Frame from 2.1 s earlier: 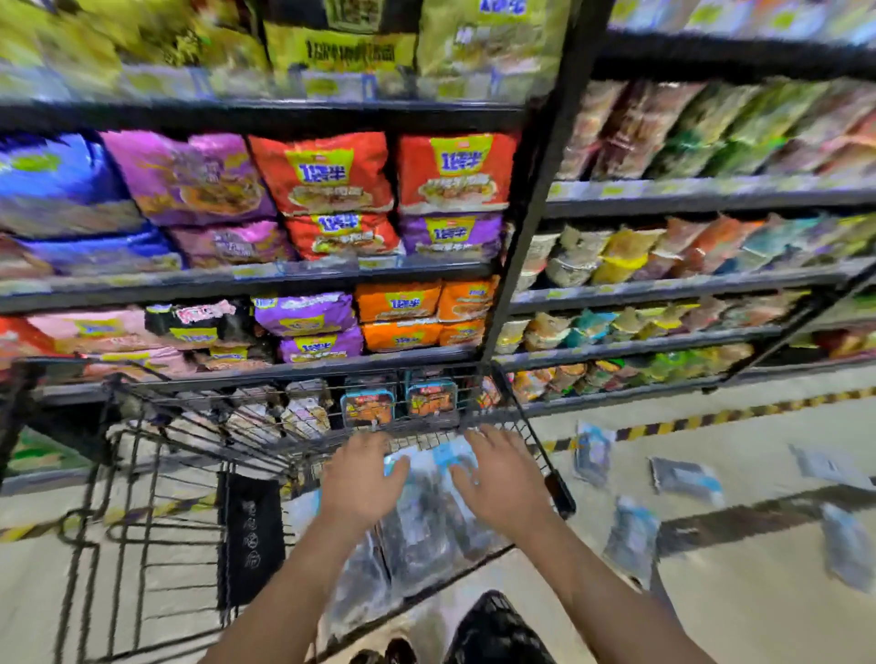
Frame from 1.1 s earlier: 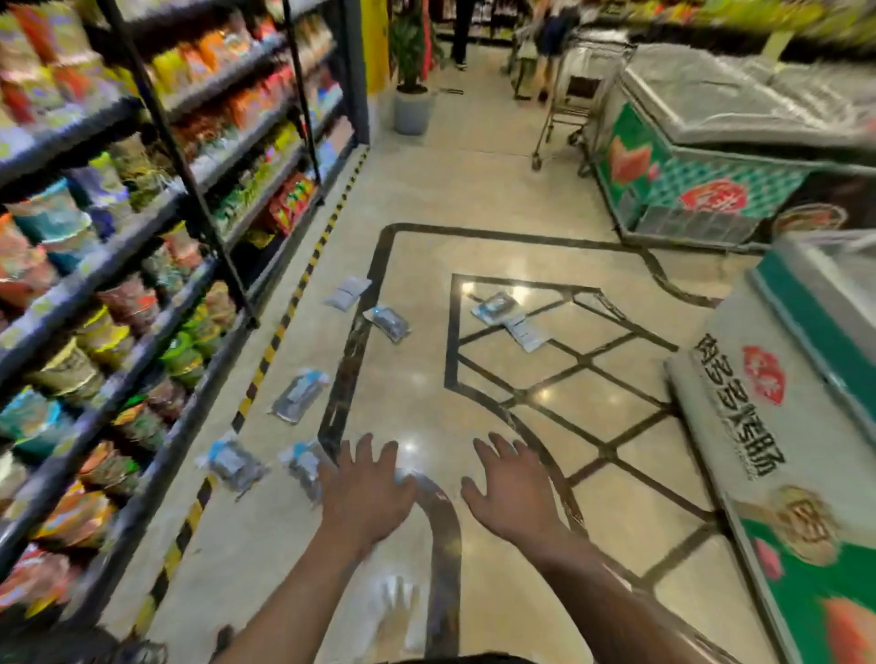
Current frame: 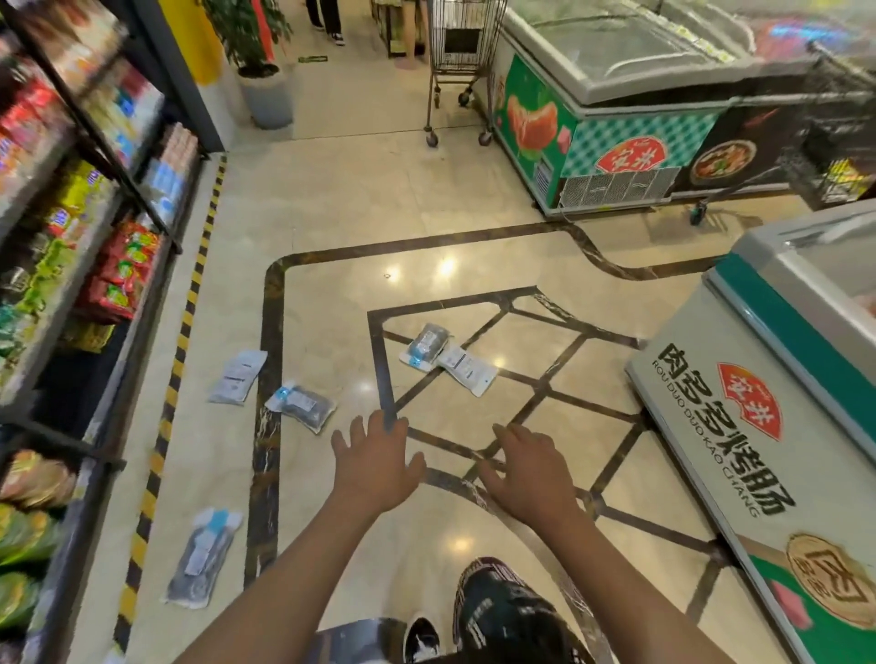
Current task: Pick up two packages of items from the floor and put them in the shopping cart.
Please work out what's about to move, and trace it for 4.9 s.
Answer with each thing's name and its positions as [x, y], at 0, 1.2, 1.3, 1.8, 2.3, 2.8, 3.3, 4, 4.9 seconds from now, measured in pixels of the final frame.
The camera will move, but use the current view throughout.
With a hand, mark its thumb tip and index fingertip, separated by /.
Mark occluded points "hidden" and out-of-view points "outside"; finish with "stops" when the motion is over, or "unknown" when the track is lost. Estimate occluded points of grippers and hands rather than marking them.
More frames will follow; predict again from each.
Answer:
clear pack of steel scourers: [427, 346] [427, 346] [427, 346] [427, 346] [426, 348] [424, 329] [445, 265] [504, 216] [530, 562]
clear pack of steel scourers: [468, 370] [468, 370] [468, 370] [468, 370] [464, 370] [476, 354] [491, 289] [517, 276] [398, 643]
left hand: [422, 449]/[404, 417] [433, 231]/[428, 224] [437, 229]/[434, 223] [427, 284]/[430, 283] [432, 341]/[439, 345] [418, 319]/[418, 316] [448, 255]/[441, 261] [509, 198]/[502, 205] [543, 562]/[571, 562]
right hand: [481, 462]/[495, 433] [473, 232]/[481, 233] [471, 230]/[480, 233] [451, 291]/[460, 297] [460, 336]/[467, 347] [472, 335]/[473, 340] [481, 275]/[496, 262] [522, 228]/[533, 253] [414, 627]/outside

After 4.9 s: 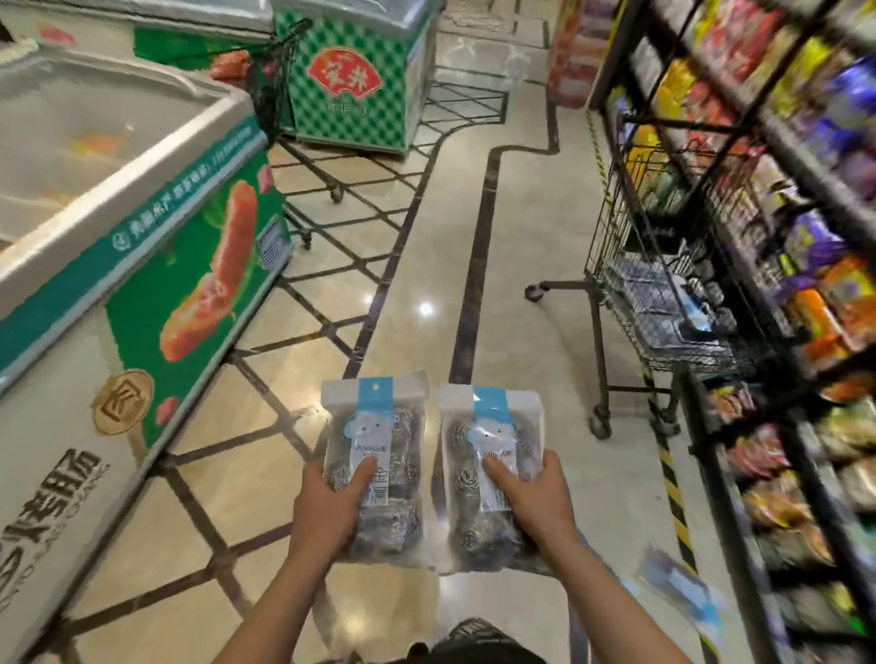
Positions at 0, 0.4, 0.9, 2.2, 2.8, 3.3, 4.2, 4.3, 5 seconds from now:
clear pack of steel scourers: [375, 468] [432, 365] [495, 262] [699, 232] [665, 291] [688, 266] [697, 273] [697, 273] hidden
clear pack of steel scourers: [491, 475] [530, 389] [560, 300] [732, 276] [687, 325] [708, 296] [700, 301] [700, 301] hidden
left hand: [374, 453]/[344, 451] [433, 345]/[411, 349] [497, 251]/[479, 256] [713, 224]/[690, 229] [671, 283]/[656, 281] [703, 257]/[694, 258] [713, 275]/[718, 293] [689, 288]/[697, 308] [588, 361]/[599, 383]
right hand: [490, 457]/[519, 452] [531, 365]/[557, 374] [561, 282]/[583, 299] [738, 267]/[747, 287] [691, 319]/[696, 333] [719, 292]/[726, 308] [697, 288]/[701, 317] [663, 298]/[662, 328] [530, 367]/[508, 399]

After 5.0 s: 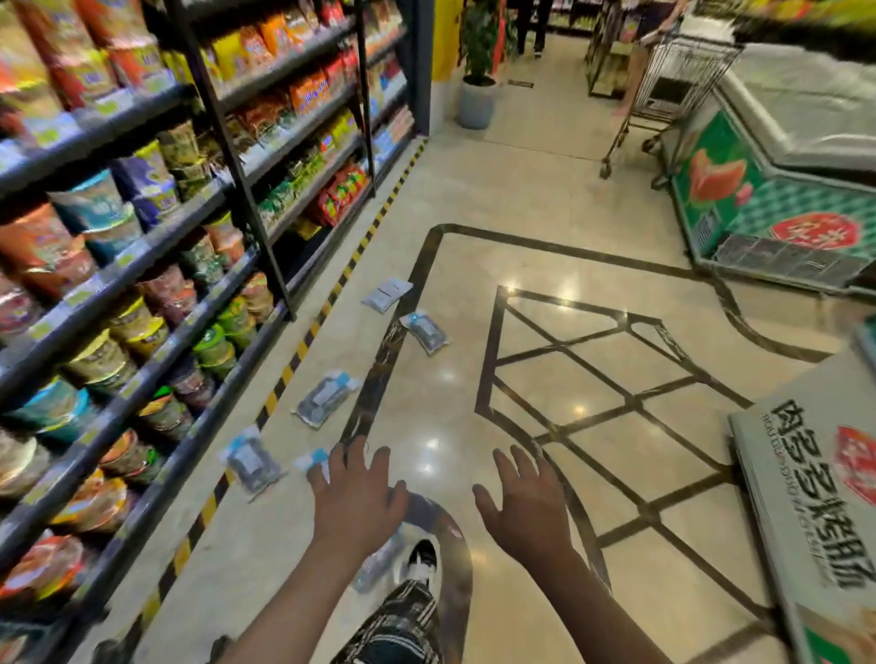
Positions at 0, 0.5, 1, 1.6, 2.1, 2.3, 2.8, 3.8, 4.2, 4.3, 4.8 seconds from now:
clear pack of steel scourers: [387, 293] [387, 293] [387, 293] [387, 293] [387, 293] [387, 293] [385, 281] [413, 172] [477, 183] [502, 198] [564, 267]
clear pack of steel scourers: [424, 331] [424, 331] [424, 331] [424, 331] [424, 331] [421, 332] [427, 327] [457, 208] [498, 240] [514, 257] [528, 349]
left hand: [395, 495]/[379, 481] [401, 328]/[388, 321] [387, 247]/[374, 249] [387, 191]/[379, 189] [388, 280]/[386, 276] [388, 304]/[382, 295] [385, 289]/[383, 289] [409, 168]/[412, 173] [487, 173]/[483, 184] [509, 186]/[506, 196] [581, 267]/[575, 273]
right hand: [477, 487]/[497, 464] [453, 315]/[469, 310] [440, 241]/[453, 245] [426, 182]/[439, 188] [417, 284]/[425, 291] [419, 315]/[430, 314] [425, 307]/[433, 312] [460, 169]/[469, 184] [513, 197]/[518, 216] [531, 213]/[533, 232] [557, 313]/[543, 331]

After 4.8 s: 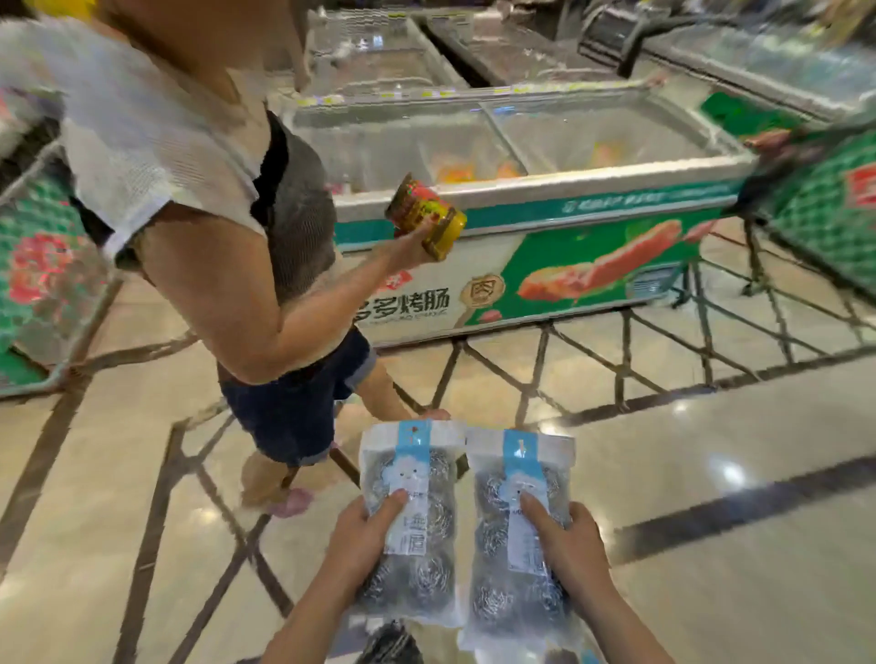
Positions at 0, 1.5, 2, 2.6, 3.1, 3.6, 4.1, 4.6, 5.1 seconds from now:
clear pack of steel scourers: [411, 520] outside outside outside outside outside outside outside outside
clear pack of steel scourers: [520, 537] outside outside outside outside outside outside outside outside
left hand: [412, 489]/[413, 499] outside outside outside outside outside outside outside outside
right hand: [530, 498]/[544, 513] outside outside outside outside outside outside outside outside

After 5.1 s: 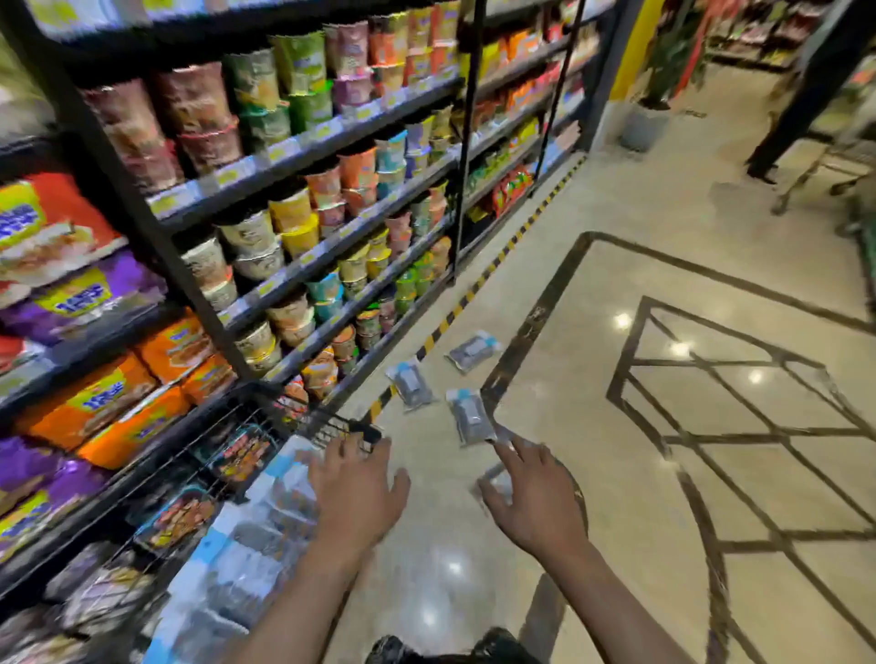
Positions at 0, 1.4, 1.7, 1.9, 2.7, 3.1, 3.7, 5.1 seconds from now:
clear pack of steel scourers: [494, 487] [494, 487] [494, 487] [494, 487] [494, 487] [494, 487] [498, 471] [584, 438]
clear pack of steel scourers: [469, 416] [469, 416] [469, 416] [469, 416] [469, 416] [469, 416] [472, 410] [522, 379]
left hand: [401, 480]/[385, 463] [576, 291]/[558, 281] [548, 271]/[528, 266] [533, 262]/[511, 259] [529, 360]/[512, 372] [505, 435]/[487, 438] [498, 469]/[481, 468] [584, 430]/[579, 477]
right hand: [482, 483]/[495, 449] [646, 293]/[646, 290] [610, 257]/[605, 255] [585, 240]/[575, 239] [532, 311]/[523, 312] [489, 399]/[491, 398] [471, 411]/[474, 405] [537, 369]/[518, 372]

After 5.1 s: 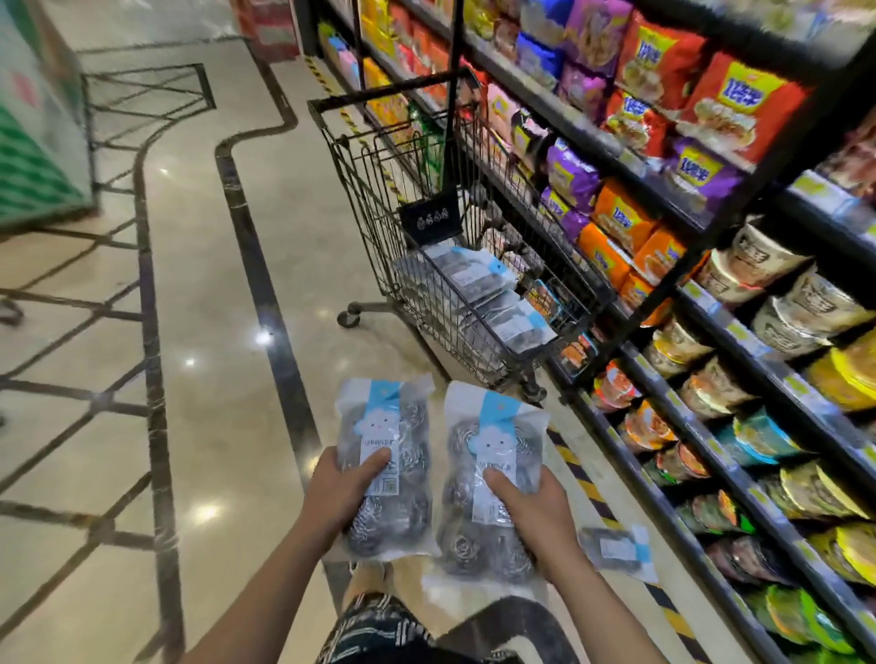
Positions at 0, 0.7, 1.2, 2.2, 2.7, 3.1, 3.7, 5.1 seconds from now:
clear pack of steel scourers: [386, 468] [366, 273] [432, 204] [442, 245] [452, 195] [452, 195] hidden hidden
clear pack of steel scourers: [491, 482] [455, 315] [492, 290] [505, 350] [511, 352] [511, 352] [511, 352] hidden
left hand: [388, 445]/[363, 443] [373, 267]/[357, 277] [439, 215]/[428, 211] [440, 253]/[426, 245] [468, 207]/[469, 206] [504, 230]/[504, 238] [541, 401]/[576, 408] [662, 563]/[652, 546]
right hand: [484, 467]/[496, 457] [441, 288]/[457, 292] [494, 241]/[509, 275] [508, 308]/[526, 328] [513, 265]/[525, 275] [519, 270]/[542, 291] [497, 459]/[518, 504] [673, 661]/outside

